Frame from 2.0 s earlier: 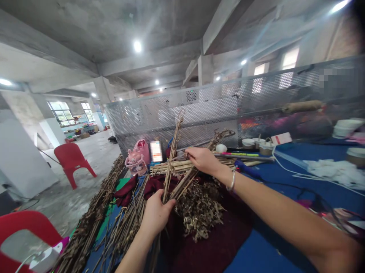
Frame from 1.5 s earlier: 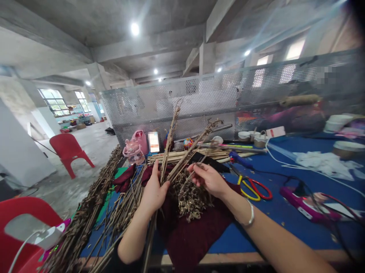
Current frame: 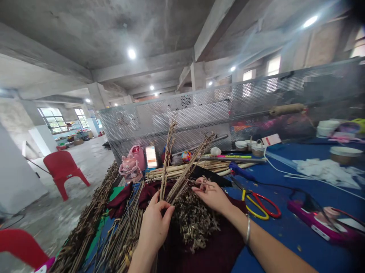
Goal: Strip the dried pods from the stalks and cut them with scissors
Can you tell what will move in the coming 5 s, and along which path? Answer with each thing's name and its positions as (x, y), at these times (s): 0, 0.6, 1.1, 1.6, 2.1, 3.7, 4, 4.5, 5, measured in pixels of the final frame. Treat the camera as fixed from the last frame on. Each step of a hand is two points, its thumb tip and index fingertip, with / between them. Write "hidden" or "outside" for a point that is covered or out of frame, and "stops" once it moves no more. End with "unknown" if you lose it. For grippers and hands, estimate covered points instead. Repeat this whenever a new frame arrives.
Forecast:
bunch of long dried stalks: (165, 199) (164, 199) (164, 200) (163, 199) (142, 195) hidden (102, 258) (101, 261) outside
left hand: (170, 207)/(172, 210) (168, 207)/(170, 211) (169, 207)/(171, 213) (168, 205)/(169, 209) (152, 194)/(153, 195) unknown
right hand: (194, 187)/(197, 188) (196, 170)/(199, 168) (190, 172)/(190, 168) (180, 187)/(181, 183) (185, 190)/(189, 186) (196, 202)/(199, 201) (196, 201)/(198, 201) (197, 200)/(197, 200) (203, 233)/(206, 224)

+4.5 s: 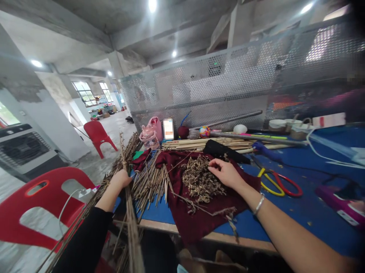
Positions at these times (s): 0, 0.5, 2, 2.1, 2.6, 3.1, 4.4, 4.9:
bunch of long dried stalks: (129, 193) (115, 196) (124, 175) stops
thin dried sprig with pods: (205, 211) (205, 211) (216, 158) (212, 156) (200, 163) (225, 149) hidden hidden
left hand: (130, 178)/(126, 176) (130, 171)/(124, 172) (214, 166)/(216, 175) (206, 167)/(208, 171) (195, 157)/(194, 158) (189, 170)/(190, 174) (169, 158)/(163, 154) (171, 150)/(169, 152)
right hand: (208, 168)/(209, 168) (209, 191)/(213, 186) (215, 158)/(216, 163) (214, 159)/(215, 163) (207, 170)/(206, 173) (226, 153)/(226, 156) (229, 155)/(234, 152) (246, 165)/(248, 163)

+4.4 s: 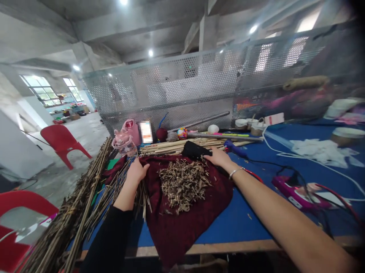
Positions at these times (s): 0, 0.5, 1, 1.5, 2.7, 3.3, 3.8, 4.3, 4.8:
maroon cloth: (184, 203) (183, 204) (182, 206) (195, 202) (184, 190) (184, 195) stops
pile of dried pods: (184, 183) (184, 183) (185, 185) (191, 185) (183, 177) stops
red and yellow handled scissors: (251, 174) (238, 180) (238, 178) (252, 185) (239, 181) (239, 181) (240, 188) (222, 181) (197, 173)
left hand: (147, 166)/(141, 162) (150, 157)/(147, 158) (187, 168)/(174, 158) (207, 164)/(208, 162) (160, 140)/(163, 138) (176, 165)/(167, 158) (168, 171)/(168, 159) (170, 172)/(168, 163) (172, 176)/(178, 165)
right hand: (206, 156)/(210, 152) (220, 165)/(222, 161) (243, 179)/(240, 169) (253, 186)/(250, 175) (210, 157)/(208, 157) (216, 155)/(216, 153) (251, 191)/(249, 183) unknown

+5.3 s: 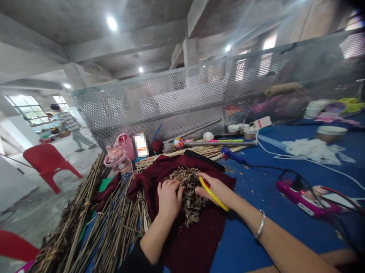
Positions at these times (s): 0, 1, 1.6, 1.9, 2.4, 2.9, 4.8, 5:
red and yellow handled scissors: (208, 190) (210, 197) (206, 201) (206, 201) (207, 201) (207, 202) (193, 203) (194, 207)
left hand: (182, 187)/(182, 182) (178, 187)/(181, 185) (172, 182)/(175, 181) (178, 187)/(183, 184) (177, 188)/(181, 190) (176, 190)/(180, 193) (176, 186)/(176, 184) (175, 184)/(174, 182)
right hand: (196, 190)/(195, 177) (194, 195)/(204, 198) (200, 213)/(195, 188) (196, 209)/(193, 187) (194, 202)/(199, 197) (194, 199)/(205, 202) (191, 195)/(193, 181) unknown

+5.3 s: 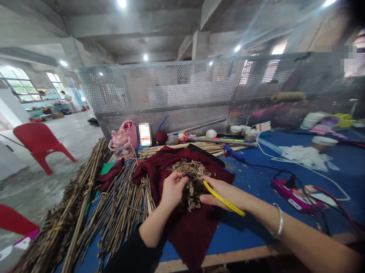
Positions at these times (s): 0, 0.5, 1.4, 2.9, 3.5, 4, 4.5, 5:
red and yellow handled scissors: (215, 193) (210, 193) (214, 197) (235, 188) (229, 201) (233, 195) (216, 193) (217, 194)
left hand: (188, 177)/(185, 178) (186, 181)/(186, 183) (191, 179)/(184, 179) (174, 180)/(176, 171) (183, 182)/(184, 182) (184, 179)/(186, 180) (187, 185)/(190, 183) (184, 180)/(184, 177)
right hand: (200, 198)/(197, 181) (194, 190)/(205, 198) (198, 196)/(201, 194) (222, 179)/(219, 185) (209, 194)/(221, 208) (215, 187)/(220, 202) (199, 187)/(212, 202) (200, 194)/(215, 202)

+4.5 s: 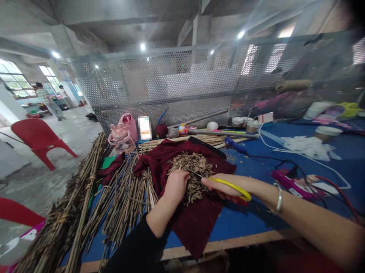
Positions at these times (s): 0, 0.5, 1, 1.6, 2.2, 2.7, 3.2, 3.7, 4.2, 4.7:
red and yellow handled scissors: (218, 184) (219, 185) (251, 181) (260, 191) (243, 189) (240, 192) (242, 195) (244, 196) (242, 197) (234, 193)
left hand: (189, 177)/(191, 175) (186, 172)/(185, 169) (204, 167)/(196, 153) (194, 163)/(196, 163) (182, 171)/(183, 166) (193, 187)/(188, 168) (183, 171)/(186, 166) (176, 165)/(177, 170) (172, 168)/(176, 166) (190, 175)/(185, 165)
right hand: (202, 178)/(214, 193) (202, 185)/(217, 193) (238, 167)/(233, 178) (251, 173)/(243, 184) (225, 173)/(225, 189) (221, 178)/(223, 194) (223, 178)/(224, 193) (225, 180)/(225, 195) (223, 185)/(225, 199) (215, 191)/(225, 196)

